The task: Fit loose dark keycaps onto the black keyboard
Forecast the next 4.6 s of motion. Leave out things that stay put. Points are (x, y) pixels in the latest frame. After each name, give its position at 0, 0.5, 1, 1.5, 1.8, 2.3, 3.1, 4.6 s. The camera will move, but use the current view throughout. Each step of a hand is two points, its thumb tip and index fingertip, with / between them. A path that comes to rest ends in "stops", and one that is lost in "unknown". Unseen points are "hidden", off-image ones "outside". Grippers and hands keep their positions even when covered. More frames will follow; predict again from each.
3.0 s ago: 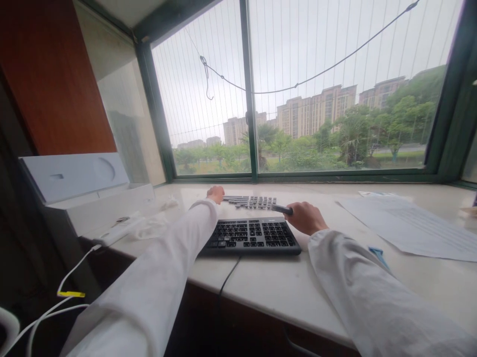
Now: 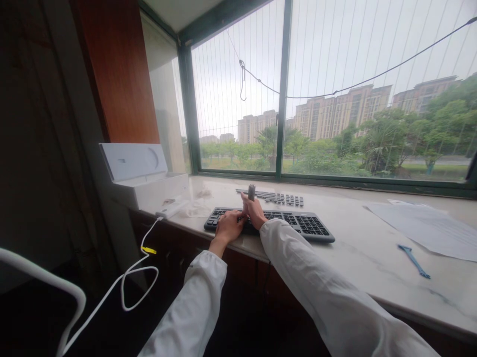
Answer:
dark pen-shaped keyboard cleaning tool: (251, 194) (254, 195) (249, 194) (242, 202) (242, 202) (244, 200) (244, 199) (241, 203)
left hand: (246, 218)/(248, 218) (250, 219)/(247, 217) (233, 210)/(232, 204) (234, 209)/(233, 207) (235, 210)/(234, 206) (234, 209)/(232, 206) (234, 210)/(232, 207) (233, 209)/(230, 203)
right hand: (241, 194)/(247, 205) (241, 195)/(249, 205) (242, 195)/(245, 207) (235, 206)/(238, 212) (235, 205)/(238, 211) (236, 201)/(237, 211) (236, 200)/(235, 209) (234, 206)/(240, 213)

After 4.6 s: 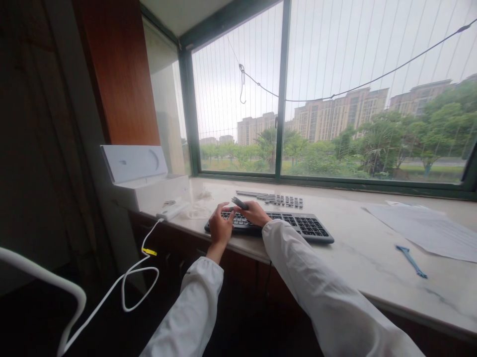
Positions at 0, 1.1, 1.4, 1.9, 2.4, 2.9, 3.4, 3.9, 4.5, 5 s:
dark pen-shaped keyboard cleaning tool: (241, 204) (325, 204) (322, 204) stops
dark keycap: (230, 208) (241, 212) (248, 199) hidden hidden hidden hidden hidden hidden hidden
left hand: (234, 210)/(230, 204) (243, 212)/(241, 210) (251, 202)/(249, 200) (251, 200)/(249, 197) (255, 198)/(253, 195) (257, 197)/(255, 195) (255, 195)/(255, 194) (250, 191)/(251, 191) (245, 207)/(247, 209) (238, 219)/(244, 219)
right hand: (235, 208)/(240, 215) (319, 202)/(323, 209) (314, 203)/(320, 210) (314, 203)/(321, 212) (314, 205)/(320, 213) (313, 205)/(320, 214) (314, 205)/(320, 214) (315, 205)/(321, 213) (315, 204)/(319, 211) (312, 204)/(317, 209)

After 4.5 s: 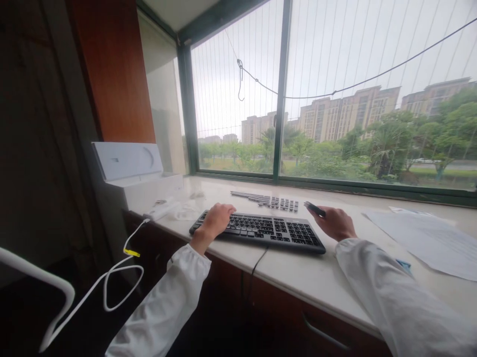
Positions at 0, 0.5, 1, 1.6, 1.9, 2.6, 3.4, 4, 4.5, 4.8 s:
dark pen-shaped keyboard cleaning tool: (317, 210) (315, 209) (281, 203) (244, 196) (246, 198) (246, 198) (242, 197) stops
left hand: (233, 209)/(236, 212) (225, 222)/(232, 222) stops

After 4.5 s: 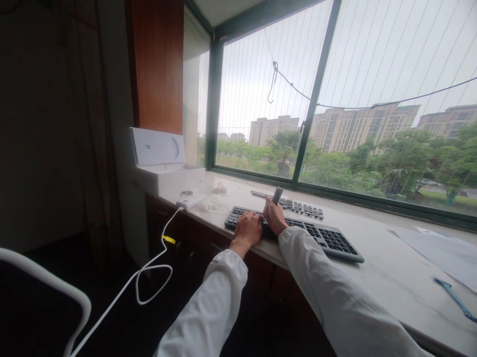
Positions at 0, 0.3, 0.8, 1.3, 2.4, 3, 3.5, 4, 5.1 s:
dark pen-shaped keyboard cleaning tool: (277, 197) (278, 197) (278, 198) (273, 198) (274, 200) (274, 202) (267, 203) (261, 208) (347, 222)
dark keycap: hidden hidden hidden hidden hidden hidden (248, 210) (249, 210) (263, 208)
left hand: (262, 219)/(263, 221) (262, 220)/(264, 221) (262, 220)/(264, 221) (262, 219)/(263, 221) (264, 222)/(264, 221) (264, 222)/(263, 221) (252, 210)/(253, 207) (252, 211)/(252, 208) (265, 209)/(265, 202)
right hand: (265, 194)/(272, 206) (267, 194)/(273, 205) (268, 195)/(273, 206) (262, 196)/(266, 210) (265, 197)/(266, 209) (262, 198)/(268, 212) (259, 202)/(261, 209) (254, 209)/(258, 214) (353, 227)/(353, 228)

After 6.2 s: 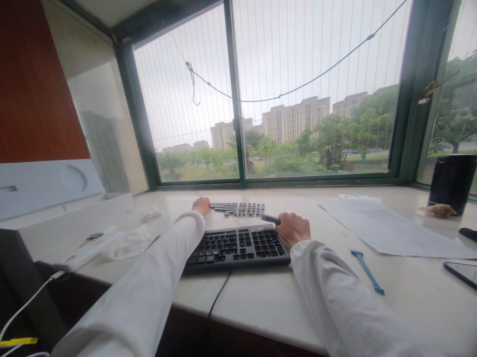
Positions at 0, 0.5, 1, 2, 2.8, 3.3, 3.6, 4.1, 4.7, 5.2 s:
dark pen-shaped keyboard cleaning tool: (273, 220) (273, 220) (272, 220) (273, 220) (274, 205) (200, 213) (198, 216) (193, 215) (184, 221) (194, 217)
left hand: (210, 210)/(210, 209) (213, 209)/(212, 207) (211, 207)/(214, 206) (198, 210)/(205, 204) (172, 253)/(184, 246) (171, 254)/(182, 250) (172, 254)/(182, 250) (171, 253)/(179, 250) (178, 254)/(178, 250) (169, 247)/(172, 245)
right hand: (280, 223)/(281, 225) (280, 223)/(281, 225) (279, 223)/(281, 225) (279, 223)/(281, 225) (265, 206)/(269, 213) (190, 206)/(195, 222) (187, 210)/(193, 226) (180, 212)/(188, 227) (166, 226)/(182, 234) (175, 215)/(188, 231)

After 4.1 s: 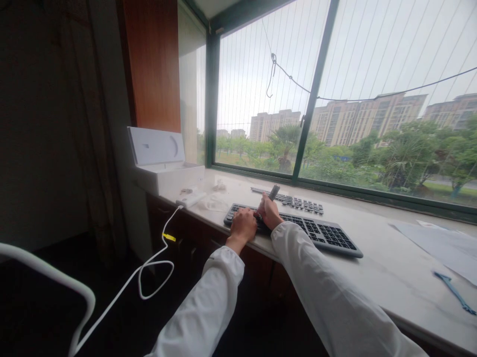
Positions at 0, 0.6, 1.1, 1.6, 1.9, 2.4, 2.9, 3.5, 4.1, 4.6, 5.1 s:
dark pen-shaped keyboard cleaning tool: (273, 194) (269, 196) (282, 196) (255, 204) (254, 205) (264, 200) (338, 206) (357, 219) (352, 218) (343, 218) (343, 220)
dark keycap: hidden hidden (251, 212) (244, 208) (244, 209) (244, 208) (245, 209) (251, 211) (263, 195) hidden hidden
left hand: (254, 217)/(257, 217) (259, 219)/(256, 216) (254, 212)/(254, 212) (245, 205)/(247, 204) (248, 207)/(247, 205) (247, 205)/(246, 204) (248, 207)/(247, 206) (255, 209)/(253, 207) (266, 200)/(264, 198) (264, 196)/(262, 196) (264, 195)/(263, 192)
right hand: (263, 190)/(267, 202) (256, 197)/(264, 206) (268, 190)/(273, 205) (250, 205)/(252, 210) (250, 206)/(252, 212) (261, 200)/(258, 202) (335, 208)/(337, 207) (355, 222)/(354, 223) (352, 221)/(351, 223) (348, 220)/(347, 225) (346, 220)/(346, 225)

